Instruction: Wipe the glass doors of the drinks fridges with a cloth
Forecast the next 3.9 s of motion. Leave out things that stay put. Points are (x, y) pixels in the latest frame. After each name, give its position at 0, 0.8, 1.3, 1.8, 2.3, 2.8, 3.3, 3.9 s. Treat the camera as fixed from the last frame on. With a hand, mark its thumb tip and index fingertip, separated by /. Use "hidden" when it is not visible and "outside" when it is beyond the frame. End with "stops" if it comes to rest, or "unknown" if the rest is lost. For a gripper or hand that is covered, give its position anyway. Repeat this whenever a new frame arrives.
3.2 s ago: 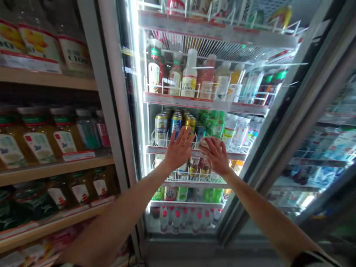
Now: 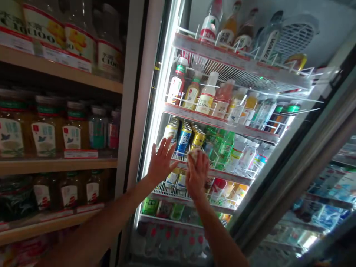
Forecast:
small beige cloth: (195, 156) (245, 161) (259, 157) (271, 151) (270, 147) (271, 131) (276, 106) (219, 93)
left hand: (180, 161)/(176, 143) (177, 163)/(176, 147) (176, 163)/(175, 147) (175, 163)/(175, 148) (174, 162)/(177, 149) (195, 121)/(198, 101) (195, 120)/(200, 102) (220, 95)/(223, 81)
right hand: (191, 168)/(189, 155) (229, 168)/(234, 156) (238, 162)/(244, 151) (246, 155)/(252, 145) (248, 154)/(255, 143) (256, 141)/(261, 129) (265, 115)/(283, 101) (269, 106)/(284, 89)

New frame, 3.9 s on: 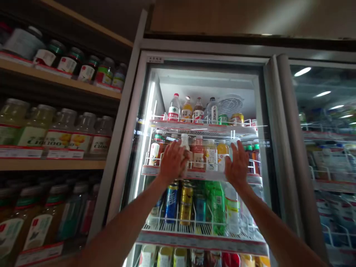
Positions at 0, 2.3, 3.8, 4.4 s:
small beige cloth: (184, 155) (146, 121) (156, 140) (138, 141)
left hand: (185, 157)/(184, 146) (162, 125)/(163, 117) (162, 149)/(164, 139) (153, 150)/(152, 138)
right hand: (226, 158)/(230, 144) (236, 148)/(239, 137) (214, 147)/(217, 135) (216, 148)/(218, 136)

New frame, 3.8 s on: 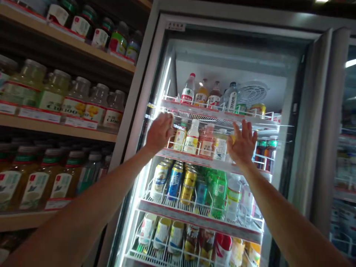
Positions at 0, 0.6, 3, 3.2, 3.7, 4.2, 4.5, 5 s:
small beige cloth: (167, 120) (150, 118) (190, 151) (167, 126) (179, 132) (199, 141) (189, 120) (188, 118)
left hand: (173, 130)/(176, 120) (163, 130)/(163, 118) (185, 160)/(190, 149) (174, 140)/(175, 126) (181, 145)/(186, 131) (198, 149)/(205, 137) (194, 132)/(197, 119) (194, 131)/(196, 118)
right hand: (228, 135)/(234, 123) (229, 136)/(234, 124) (232, 147)/(233, 135) (229, 149)/(230, 137) stops

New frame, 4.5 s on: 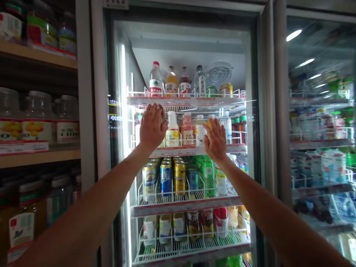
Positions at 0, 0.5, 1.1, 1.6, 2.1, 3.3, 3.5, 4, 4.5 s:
small beige cloth: (160, 114) (159, 112) (189, 140) hidden hidden (174, 141) (156, 141) (157, 140) (186, 128)
left hand: (170, 126)/(169, 111) (169, 125)/(168, 111) (190, 149)/(194, 135) (191, 151)/(198, 138) (194, 151)/(200, 141) (178, 152)/(179, 139) (162, 152)/(164, 138) (164, 149)/(164, 136) (187, 137)/(192, 126)

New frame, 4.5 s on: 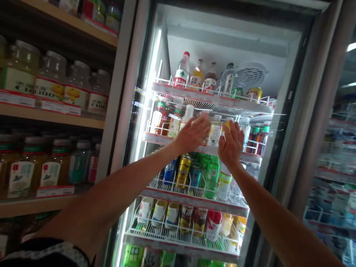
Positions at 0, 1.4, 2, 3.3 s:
small beige cloth: (202, 123) (179, 121) (176, 114) (187, 123)
left hand: (201, 132)/(209, 122) (179, 131)/(185, 119) (182, 127)/(185, 114) (184, 128)/(185, 109)
right hand: (221, 136)/(222, 124) (221, 137)/(222, 124) (221, 136)/(222, 124) (197, 136)/(195, 119)

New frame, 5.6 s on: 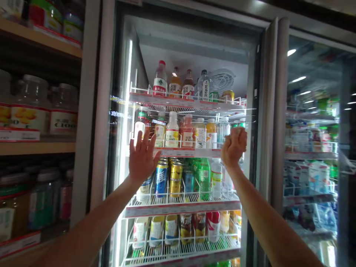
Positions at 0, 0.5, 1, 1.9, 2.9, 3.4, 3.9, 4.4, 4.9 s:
small beige cloth: (239, 135) (242, 139) (252, 146) (205, 147) (230, 146) (207, 151) (227, 160) (224, 167) (227, 170)
left hand: (161, 150)/(156, 133) (161, 151)/(156, 134) (165, 161)/(162, 144) (165, 160)/(161, 144) (165, 161)/(162, 144) (165, 161)/(162, 144) (165, 162)/(161, 145) (164, 178)/(164, 163) (164, 185)/(164, 170)
right hand: (224, 139)/(227, 128) (227, 142)/(230, 132) (237, 148)/(240, 137) (203, 155)/(200, 143) (223, 154)/(223, 143) (205, 162)/(201, 150) (221, 167)/(222, 155) (220, 176)/(218, 164) (218, 178)/(218, 165)

